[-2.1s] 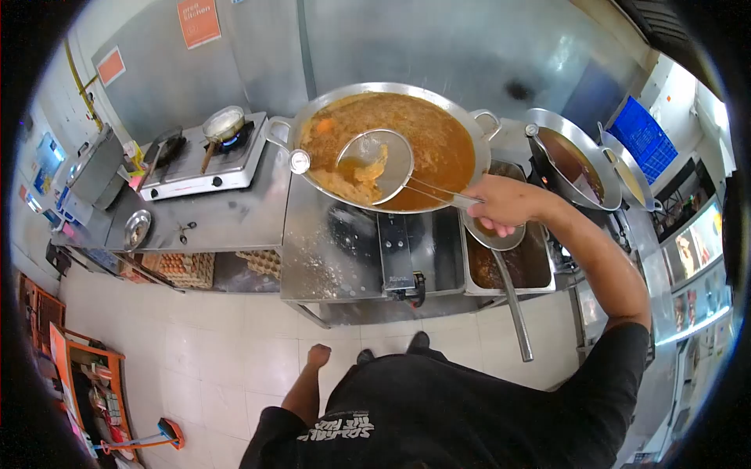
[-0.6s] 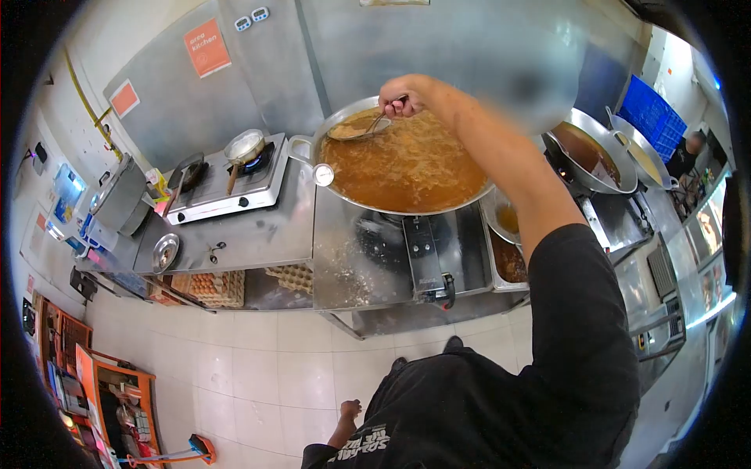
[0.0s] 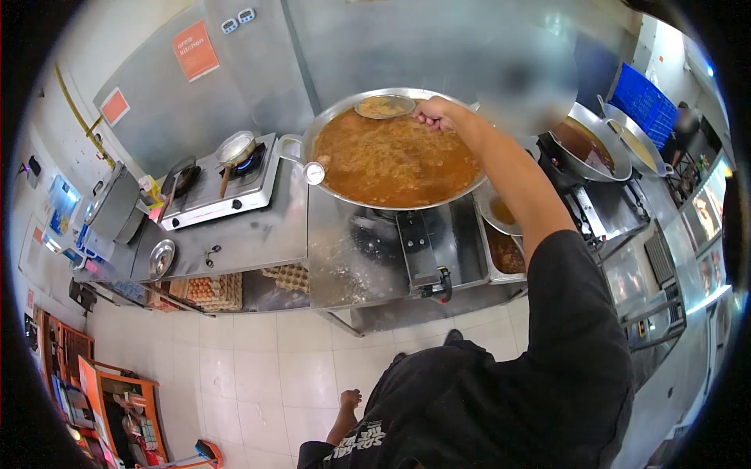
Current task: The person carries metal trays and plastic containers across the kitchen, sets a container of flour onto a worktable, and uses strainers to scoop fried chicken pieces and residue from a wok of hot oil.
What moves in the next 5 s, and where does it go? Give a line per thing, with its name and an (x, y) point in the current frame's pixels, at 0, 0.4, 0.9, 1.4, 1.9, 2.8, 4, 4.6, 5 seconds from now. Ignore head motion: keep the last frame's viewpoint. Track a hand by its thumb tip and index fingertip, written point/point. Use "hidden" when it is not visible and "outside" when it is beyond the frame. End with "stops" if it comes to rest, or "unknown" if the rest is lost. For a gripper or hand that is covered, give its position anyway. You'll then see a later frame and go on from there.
small wire-handled mesh strainer: (385, 107) (411, 96) (354, 131) (348, 135) (396, 122) (524, 105) (512, 168) (496, 197) (502, 207)
large steel-handled mesh strainer: (500, 208) (500, 208) (500, 208) (500, 208) (500, 208) (565, 207) (558, 212) (555, 216) (545, 227)
left hand: (361, 396)/(360, 394) (357, 390)/(356, 390) (358, 380)/(354, 378) (359, 403)/(355, 401) (360, 389)/(358, 389) (562, 284)/(560, 288) (568, 302)/(564, 303) (581, 291)/(577, 295) (572, 296)/(573, 300)
right hand: (416, 114)/(421, 114) (462, 130)/(470, 136) (414, 163)/(426, 170) (416, 162)/(424, 168) (480, 158)/(484, 167) (607, 198)/(606, 187) (599, 241)/(598, 235) (581, 268)/(577, 274) (590, 318)/(587, 321)

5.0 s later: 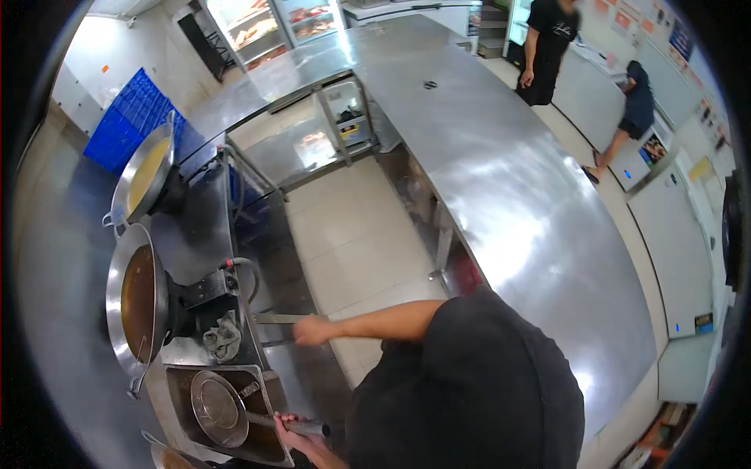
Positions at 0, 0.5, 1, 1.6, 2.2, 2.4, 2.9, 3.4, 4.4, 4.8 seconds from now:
small wire-handled mesh strainer: (221, 406) (221, 406) (221, 406) (221, 406) (221, 406) (221, 406) (221, 406) (221, 406) (217, 397) (200, 401)
large steel-handled mesh strainer: (219, 408) (217, 415) hidden hidden hidden hidden hidden (217, 403) (216, 406) (210, 424)
left hand: (275, 419)/(279, 417) (274, 424)/(287, 419) (317, 398)/(328, 398) (337, 301)/(341, 307) (316, 272)/(315, 274) (302, 265)/(301, 265) (283, 241)/(286, 245) (353, 350)/(356, 354) (258, 414)/(263, 413) (271, 425)/(272, 427)
right hand: (304, 341)/(309, 338) (466, 334)/(470, 331) (453, 296)/(457, 297) (429, 241)/(433, 246) (430, 226)/(433, 230) (428, 224)/(432, 230) (399, 208)/(405, 209) (329, 210)/(333, 210) (247, 394)/(233, 381) (228, 380)/(228, 382)

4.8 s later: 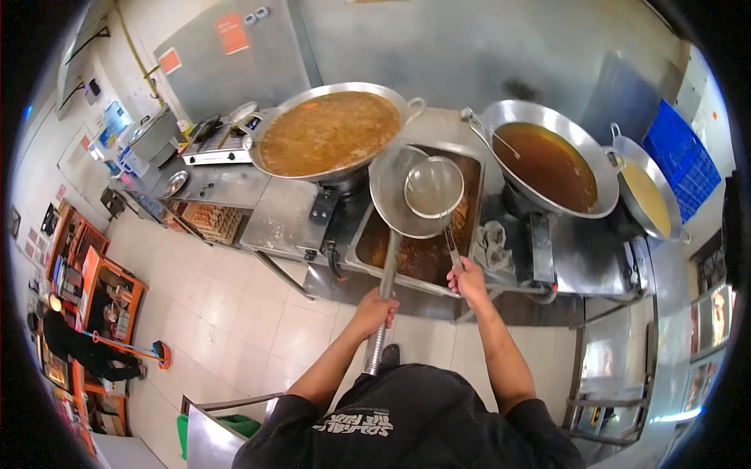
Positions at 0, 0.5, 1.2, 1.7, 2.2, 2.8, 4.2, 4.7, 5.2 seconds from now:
small wire-handled mesh strainer: (434, 188) (448, 192) (446, 200) (435, 145) (406, 37) (387, 97) (360, 112) (359, 104) (360, 101)
large steel-handled mesh strainer: (410, 191) (416, 191) (410, 186) (423, 194) (285, 78) (296, 88) (312, 133) (325, 135) (322, 133)
left hand: (396, 303)/(392, 299) (396, 322)/(385, 310) (393, 332)/(387, 321) (330, 345)/(344, 333) (202, 182)/(206, 177) (217, 139)/(214, 142) (230, 162)/(222, 159) (243, 159)/(239, 161) (239, 159)/(228, 161)
right hand: (455, 267)/(453, 263) (476, 292)/(479, 274) (478, 300)/(475, 290) (513, 278)/(504, 266) (414, 127)/(421, 116) (359, 112)/(366, 114) (339, 123)/(343, 126) (336, 117)/(341, 116) (333, 114)/(339, 114)

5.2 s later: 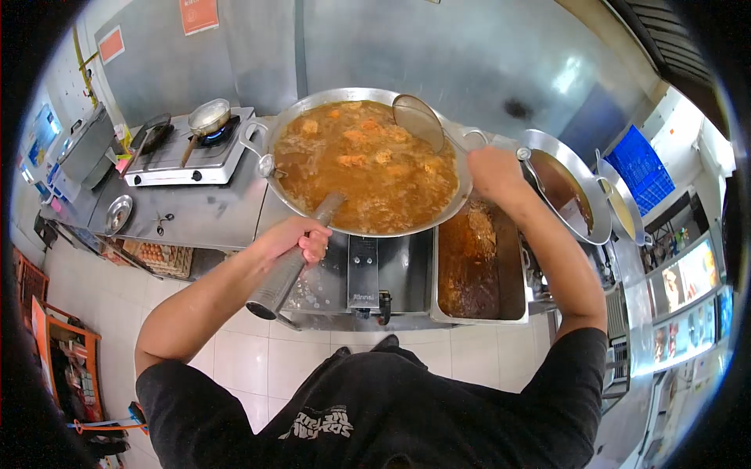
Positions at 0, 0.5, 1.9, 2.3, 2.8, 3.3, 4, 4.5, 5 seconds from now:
small wire-handled mesh strainer: (419, 123) (423, 101) (383, 97) (381, 99) (386, 95) (381, 96) (389, 96) (392, 92) (389, 98)
large steel-handled mesh strainer: (366, 158) (358, 149) (356, 147) (352, 151) (360, 149) stops
large heap of fried chicken pieces: (367, 149) (355, 138) (356, 141) (356, 144) (362, 142) stops
left hand: (333, 226)/(313, 231) (334, 233)/(323, 234) (329, 247)/(325, 245) (333, 239)/(325, 239) (335, 244)/(332, 244) (338, 236)/(333, 238) (340, 233)/(342, 233) (338, 234)/(328, 236) (335, 242)/(331, 241)
right hand: (478, 168)/(480, 168) (501, 158)/(497, 144) (458, 136)/(453, 129) (463, 138)/(457, 129) (468, 139)/(463, 127) (460, 139)/(456, 129) (459, 136)/(457, 127) (479, 140)/(476, 130) (461, 143)/(456, 134)

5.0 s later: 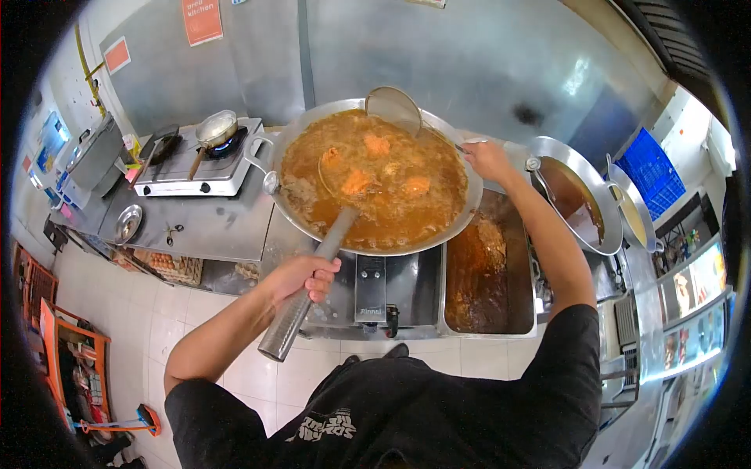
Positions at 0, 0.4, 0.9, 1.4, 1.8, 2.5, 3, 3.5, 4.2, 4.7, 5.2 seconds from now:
small wire-handled mesh strainer: (393, 111) (420, 105) (439, 149) (420, 209) (400, 217) (413, 196) (425, 177) (430, 164) (468, 168) (490, 184) (493, 207)
large steel-handled mesh strainer: (365, 168) (375, 172) (368, 172) (351, 158) (337, 149) (327, 152) (332, 152) (337, 149) (377, 155) (377, 156) (397, 166)
large heap of fried chicken pieces: (365, 162) (376, 168) (369, 168) (351, 154) (338, 144) (327, 146) (331, 147) (337, 144) (379, 150) (376, 148) (397, 158)
small clump of fried chicken pieces: hidden hidden hidden (422, 208) (405, 208) (415, 194) (425, 174) (429, 159) (468, 162) (490, 178) (494, 201)
left hand: (337, 265)/(333, 264) (324, 278)/(324, 274) (311, 281)/(316, 276) (293, 263)/(302, 258) (283, 250)/(291, 247) (282, 239)/(288, 237) (286, 239)/(291, 240) (290, 242)/(301, 240) (288, 245)/(310, 245) (276, 236)/(295, 236) (314, 226)/(332, 223)
right hand: (468, 156)/(463, 148) (491, 152)/(490, 146) (509, 174)/(506, 172) (499, 203)/(494, 202) (494, 227)/(492, 230) (504, 251)/(498, 246) (507, 235)/(503, 233) (501, 221)/(501, 227) (511, 228)/(513, 237) (516, 243)/(514, 249) (500, 258)/(505, 267)

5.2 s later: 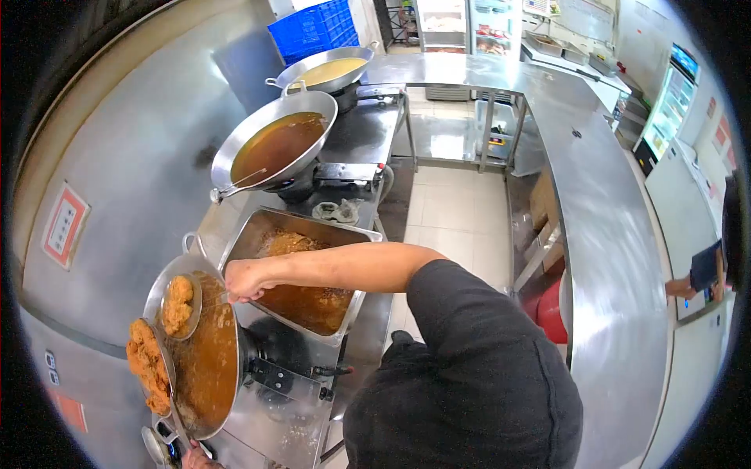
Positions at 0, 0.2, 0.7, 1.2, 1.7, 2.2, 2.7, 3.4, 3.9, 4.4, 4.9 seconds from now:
small wire-handled mesh strainer: (182, 307) (189, 309) (172, 318) (158, 328) (175, 316) (188, 260) (199, 229) (207, 221) (231, 154) (262, 132) (295, 181)
large steel-handled mesh strainer: (153, 367) (156, 365) (136, 374) (139, 433) (144, 392) (161, 336) (175, 300) (182, 308) (203, 258) (284, 180) (335, 195)
large heap of fried chicken pieces: (147, 366) (151, 364) (133, 372) (136, 432) (141, 389) (157, 334) (171, 297) (178, 305) (199, 255) (280, 178) (336, 195)
small clump of fried chicken pieces: (177, 305) (185, 308) (168, 316) (155, 327) (172, 315) (185, 258) (194, 228) (203, 219) (227, 151) (259, 131) (290, 181)
left hand: (183, 438)/(185, 425) (183, 431)/(185, 419) (186, 450)/(188, 438) (187, 450)/(192, 460) (194, 450)/(195, 442) (194, 393)/(197, 385) (203, 356)/(207, 348) (205, 358)/(209, 353) (233, 330)/(238, 318) (344, 278)/(347, 259) (402, 263)/(401, 257)
right hand: (234, 301)/(242, 300) (236, 306)/(244, 304) (227, 295)/(230, 297) (226, 295)/(229, 299) (234, 284)/(240, 286) (241, 236)/(250, 234) (245, 210)/(254, 205) (256, 194)/(257, 197) (307, 110)/(300, 119) (345, 84)/(339, 94) (379, 139)/(371, 146)

